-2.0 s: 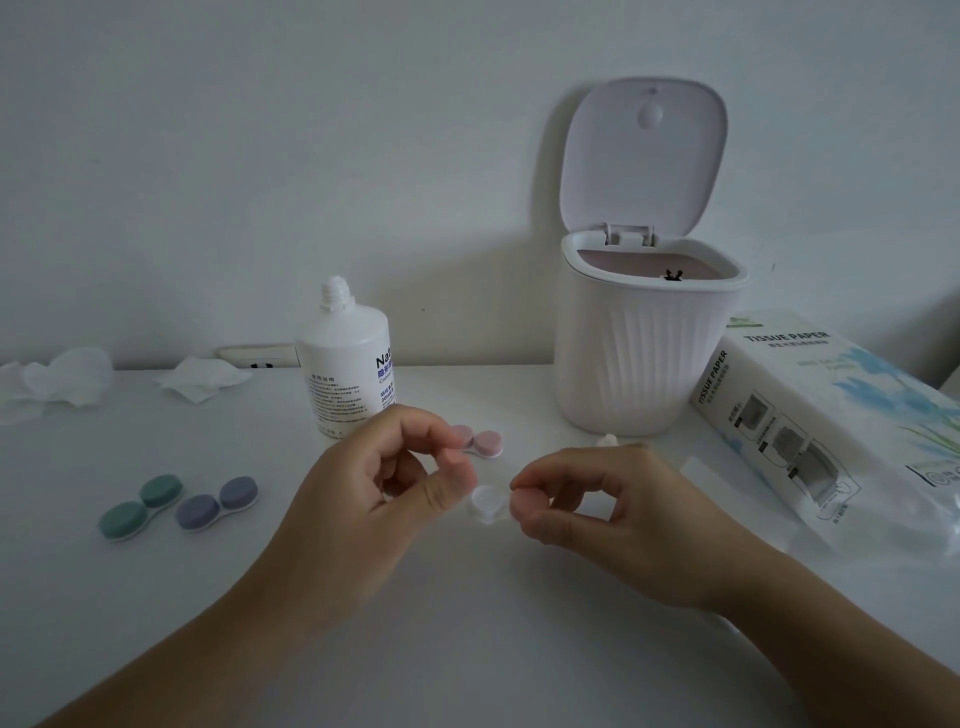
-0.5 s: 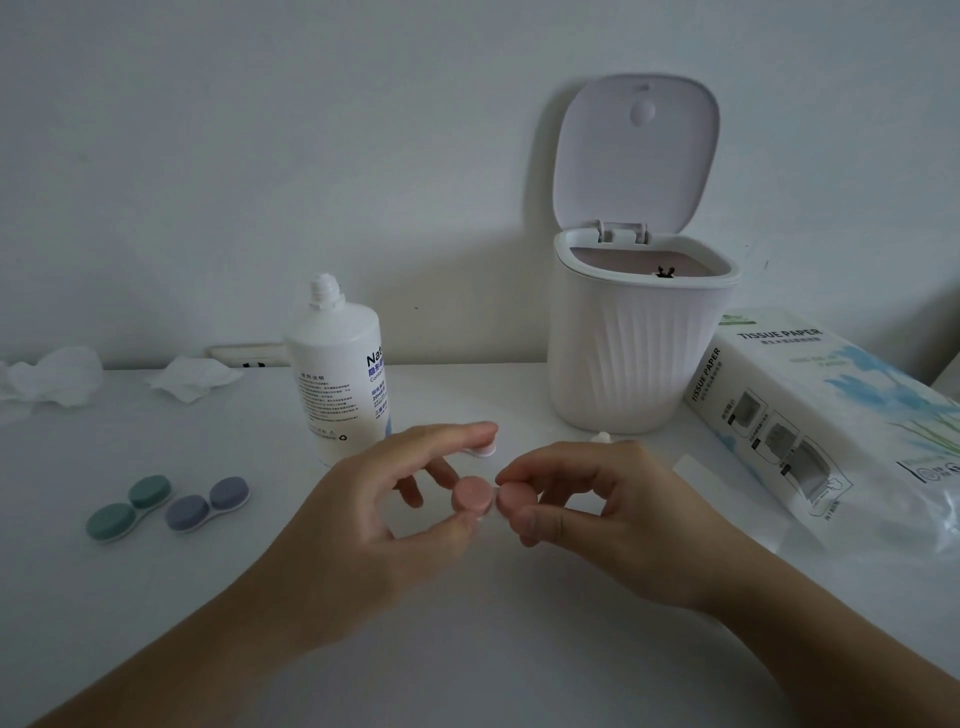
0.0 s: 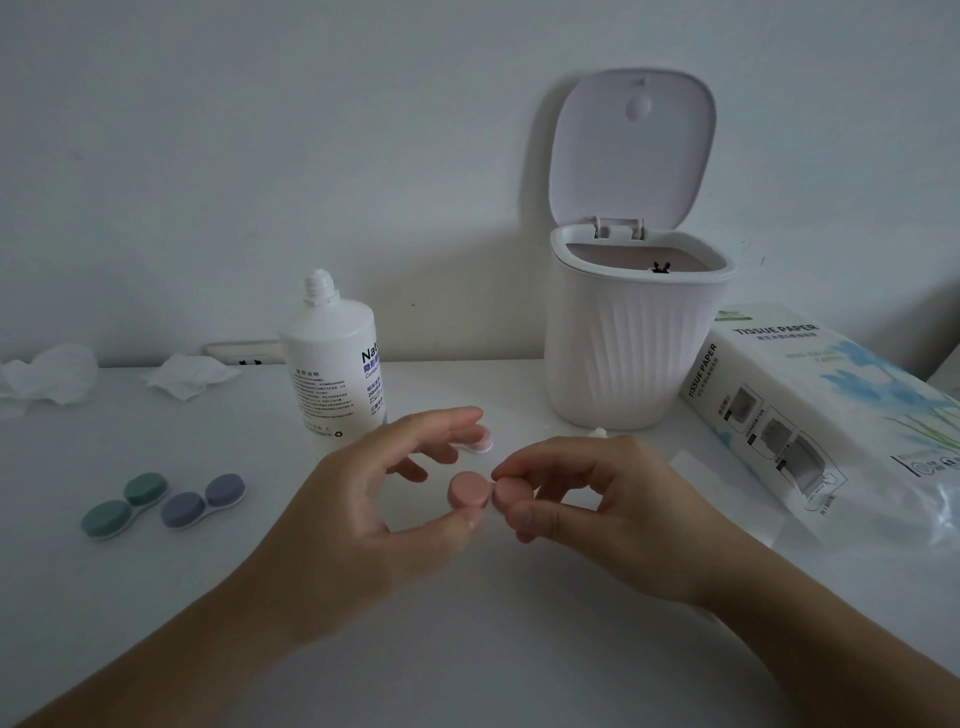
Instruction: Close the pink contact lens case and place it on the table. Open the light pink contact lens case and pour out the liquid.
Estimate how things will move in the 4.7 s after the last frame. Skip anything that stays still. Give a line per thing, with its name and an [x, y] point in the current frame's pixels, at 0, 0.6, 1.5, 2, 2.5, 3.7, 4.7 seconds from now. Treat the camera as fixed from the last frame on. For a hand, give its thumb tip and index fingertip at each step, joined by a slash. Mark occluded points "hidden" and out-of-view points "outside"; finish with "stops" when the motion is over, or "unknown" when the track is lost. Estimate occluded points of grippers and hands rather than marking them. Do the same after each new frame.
salmon pink contact lens case: [490, 495] [489, 500] [485, 507] [472, 513] [243, 526] [237, 531] [237, 531]
salmon pink lens case cap: [468, 489] [467, 495] [462, 505] [449, 515] [217, 532] stops
light pink contact lens case (white base): [473, 443] [473, 443] [473, 443] [473, 443] [458, 440] [510, 537] [487, 564]
light pink lens case cap: [480, 438] [480, 438] [480, 438] [480, 438] [474, 438] [531, 527] [514, 554]
light pink lens case cap: [447, 431] [447, 431] [447, 431] [447, 431] [445, 433] [490, 527] [475, 559]
left hand: [473, 515]/[487, 420] [489, 529]/[472, 464] [480, 540]/[475, 495] [470, 532]/[476, 508] [256, 551]/[257, 510] [516, 526]/[501, 480] [500, 583]/[490, 555]
right hand: [505, 509]/[494, 487] [503, 513]/[490, 492] [501, 534]/[492, 504] [487, 536]/[470, 498] [470, 429]/[491, 424] [508, 543]/[515, 526] [499, 570]/[516, 556]

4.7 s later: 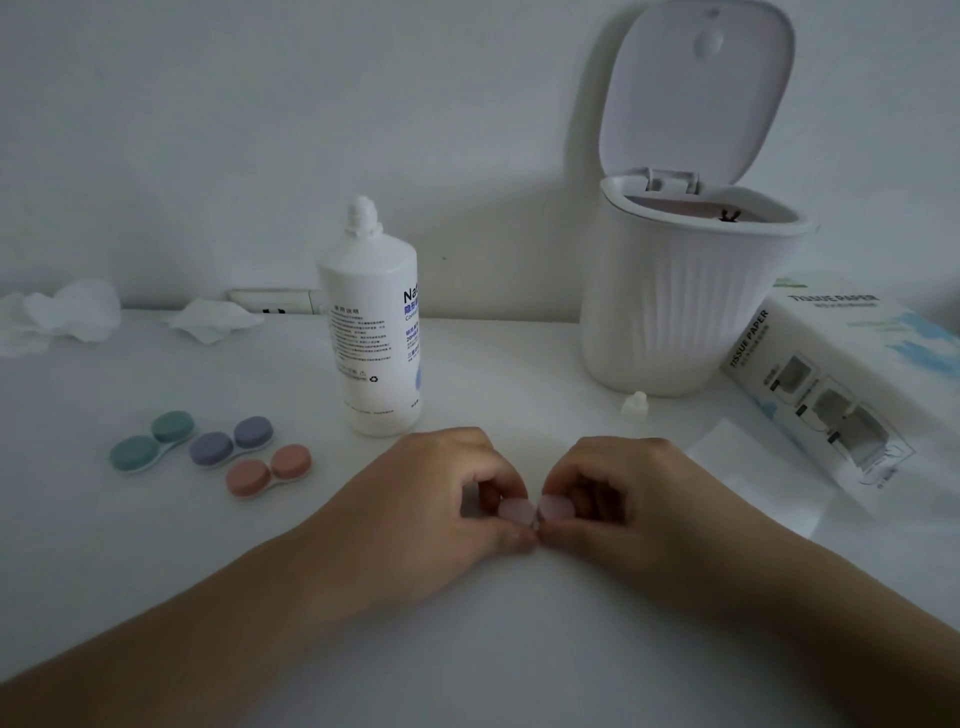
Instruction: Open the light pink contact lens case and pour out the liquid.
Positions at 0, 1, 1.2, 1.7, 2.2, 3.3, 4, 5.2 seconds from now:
light pink lens case cap: [557, 509] [558, 515] [558, 515] [561, 513] [587, 453] [589, 441] stops
left hand: [539, 538]/[529, 510] [544, 556]/[537, 506] [544, 554]/[538, 504] [541, 554]/[534, 504] [543, 555]/[535, 511] [541, 558]/[538, 506] [537, 543]/[534, 517] [517, 515]/[536, 499]
right hand: [539, 525]/[556, 512] [551, 517]/[536, 478] [557, 521]/[536, 513] [551, 536]/[533, 494] [581, 460]/[555, 437] [560, 536]/[551, 510] [556, 532]/[548, 506] [555, 533]/[562, 515]

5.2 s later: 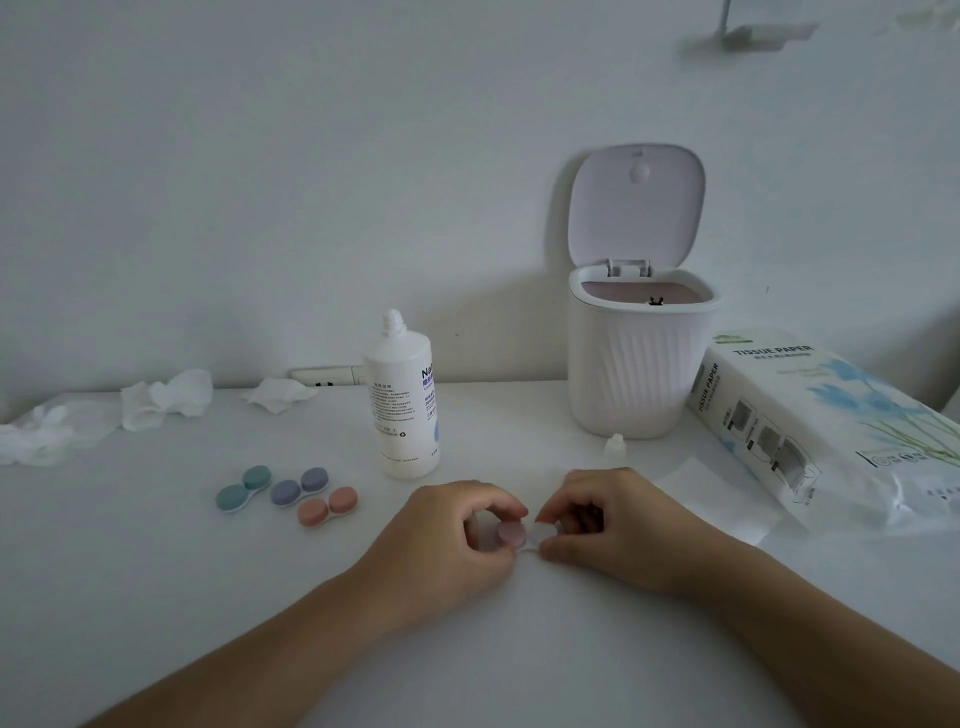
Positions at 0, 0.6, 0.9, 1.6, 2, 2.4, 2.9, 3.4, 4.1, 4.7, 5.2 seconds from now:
light pink contact lens case (white base): [528, 537] [527, 535] [529, 536] [530, 535] [526, 538] [526, 538] [528, 539] [528, 538] [537, 487] [591, 269] [617, 265]
light pink lens case cap: [511, 533] [511, 531] [508, 531] [509, 530] [457, 494] [456, 499] hidden hidden hidden [457, 503] [457, 503]
folded white tissue: [717, 504] [717, 504] [717, 504] [717, 504] [717, 504] [717, 504] [717, 504] [717, 504] [686, 499] [677, 494] [675, 499]
left hand: [512, 534]/[525, 521] [536, 541]/[538, 500] [513, 536]/[539, 510] [542, 543]/[514, 527] [473, 500]/[462, 484] [481, 511]/[466, 481] [527, 563]/[519, 522] [525, 555]/[520, 538] [533, 498]/[527, 483] [586, 278]/[582, 273] [615, 261]/[617, 256]
right hand: [541, 547]/[545, 532] [537, 545]/[545, 531] [537, 545]/[542, 529] [537, 545]/[541, 527] [541, 544]/[539, 529] [541, 546]/[539, 529] [540, 543]/[531, 521] [569, 494]/[556, 472] [670, 496]/[678, 512] [673, 469]/[683, 497] [674, 470]/[686, 496]

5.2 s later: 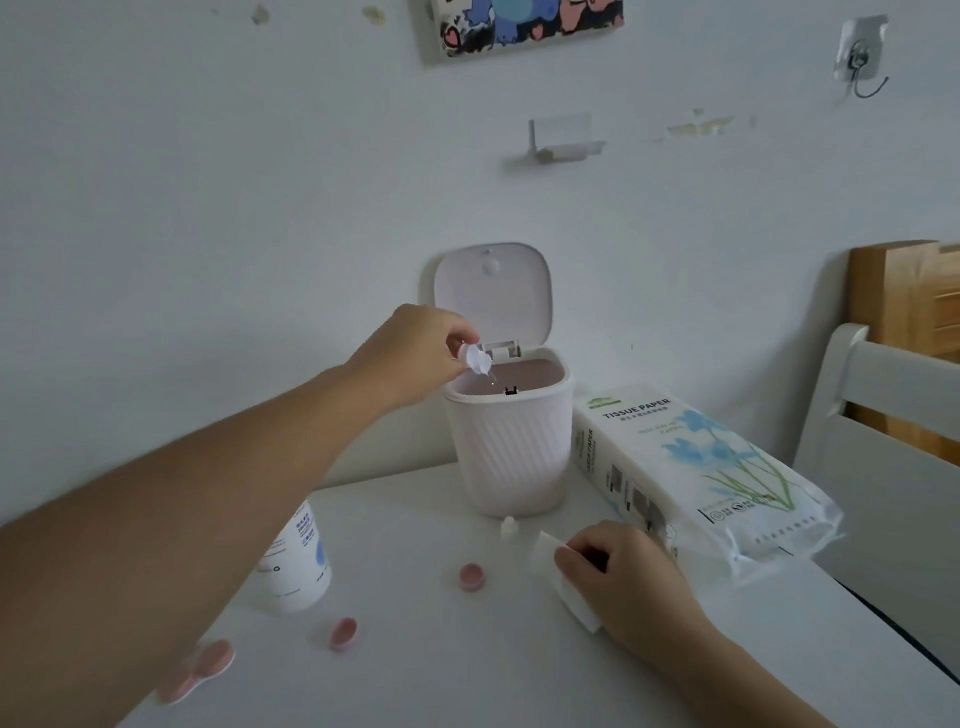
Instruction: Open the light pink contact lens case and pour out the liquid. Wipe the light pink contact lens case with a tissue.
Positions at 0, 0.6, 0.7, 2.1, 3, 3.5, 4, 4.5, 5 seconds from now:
light pink contact lens case (white base): [475, 359] [492, 353] [488, 363] [438, 419] [360, 565] [373, 601] [367, 596] [359, 597] [377, 588]
folded white tissue: [564, 579] [562, 580] [562, 581] [561, 575] [382, 601] [394, 619] [393, 634] [385, 653] [380, 552]
left hand: [472, 356]/[476, 349] [439, 338]/[453, 361] [441, 341]/[459, 364] [432, 436]/[424, 425] [367, 588]/[371, 540] [399, 626]/[367, 601] [393, 615]/[374, 584] [380, 607]/[380, 568] [373, 603]/[377, 557]
right hand: [559, 549]/[576, 572] [559, 548]/[577, 569] [559, 548]/[577, 569] [563, 545]/[576, 569] [390, 551]/[395, 580] [393, 569]/[397, 597] [390, 586]/[403, 610] [386, 603]/[397, 627] [417, 521]/[404, 528]

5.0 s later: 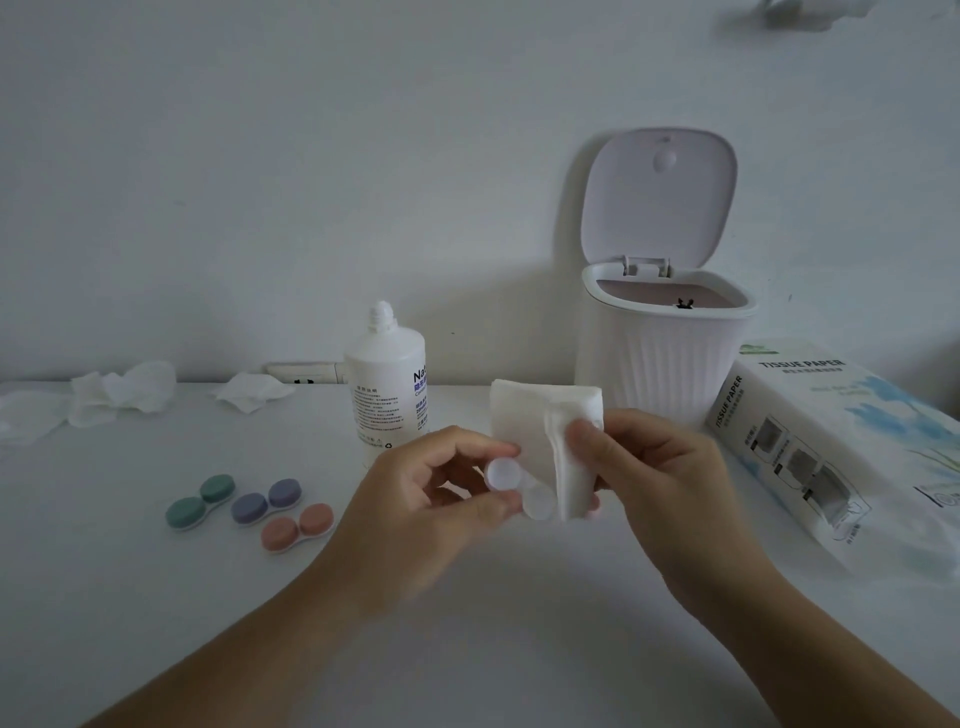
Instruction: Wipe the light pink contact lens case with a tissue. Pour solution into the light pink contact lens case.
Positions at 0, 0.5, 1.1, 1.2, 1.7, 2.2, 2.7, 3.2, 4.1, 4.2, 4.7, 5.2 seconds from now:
light pink contact lens case (white base): [521, 486] [490, 488] [500, 486] [505, 482] [519, 502] [522, 509] [507, 476] [506, 488] [542, 474] [546, 469] [542, 454] [548, 448]
folded white tissue: [550, 444] [542, 476] [534, 517] [537, 519] [554, 529] [554, 524] [663, 425] [729, 550] [725, 614] stops
white solution bottle: [387, 386] [387, 386] [387, 386] [387, 386] [387, 386] [387, 386] [387, 386] [387, 386] [387, 386] [387, 386] [391, 408] [426, 394]
left hand: [520, 500]/[519, 454] [501, 494]/[532, 432] [518, 510]/[520, 465] [519, 502]/[519, 463] [553, 541]/[506, 508] [554, 543]/[505, 511] [515, 506]/[485, 473] [515, 510]/[485, 486] [428, 412]/[411, 397] [372, 385]/[346, 358] [412, 434]/[376, 369] [441, 453]/[431, 357]
right hand: [578, 423]/[558, 428] [557, 443]/[530, 456] [528, 478]/[520, 499] [529, 477]/[522, 501] [547, 472]/[527, 499] [544, 474]/[534, 502] [689, 414]/[667, 393] [706, 550]/[691, 537] [554, 490]/[545, 474] [558, 484]/[551, 467] [552, 464]/[541, 450] [561, 460]/[550, 444]

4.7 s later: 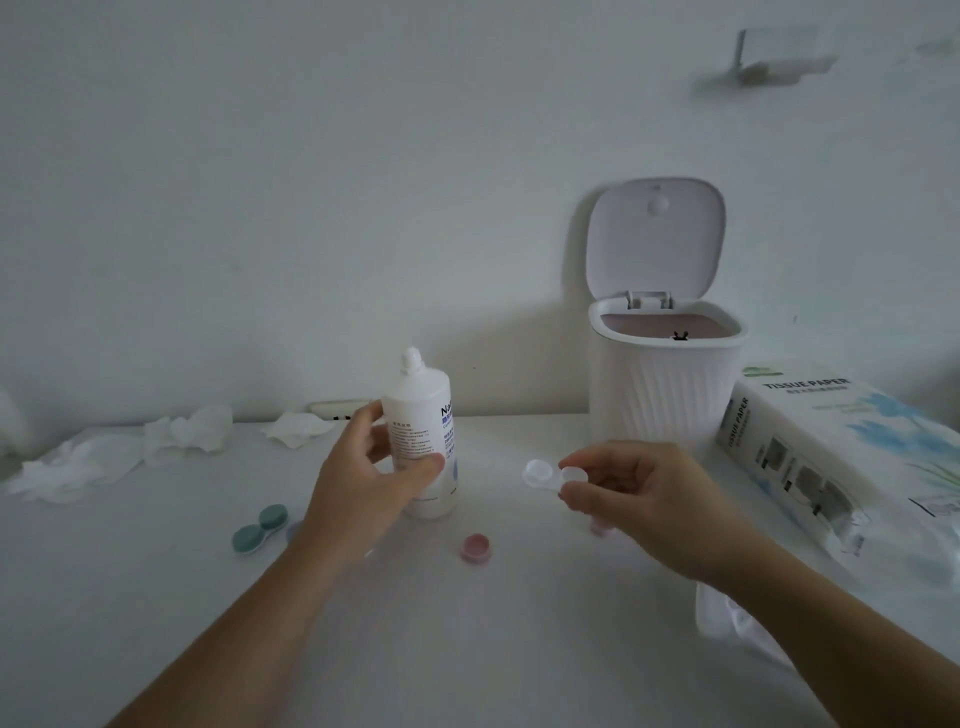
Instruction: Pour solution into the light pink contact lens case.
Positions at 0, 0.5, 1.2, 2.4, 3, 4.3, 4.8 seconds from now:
light pink contact lens case (white base): [555, 477] [562, 472] [557, 490] stops
white solution bottle: [422, 440] [455, 425] [448, 450] [452, 454] [453, 455] [458, 453] [454, 447]
left hand: [440, 463]/[408, 405] [467, 479]/[455, 394] [432, 489]/[443, 411] [429, 455]/[448, 411] [430, 454]/[449, 413] [433, 453]/[450, 411] [433, 465]/[445, 410]
right hand: [564, 486]/[555, 474] [573, 482]/[564, 468] [571, 502]/[561, 485] [565, 514]/[554, 494] stops

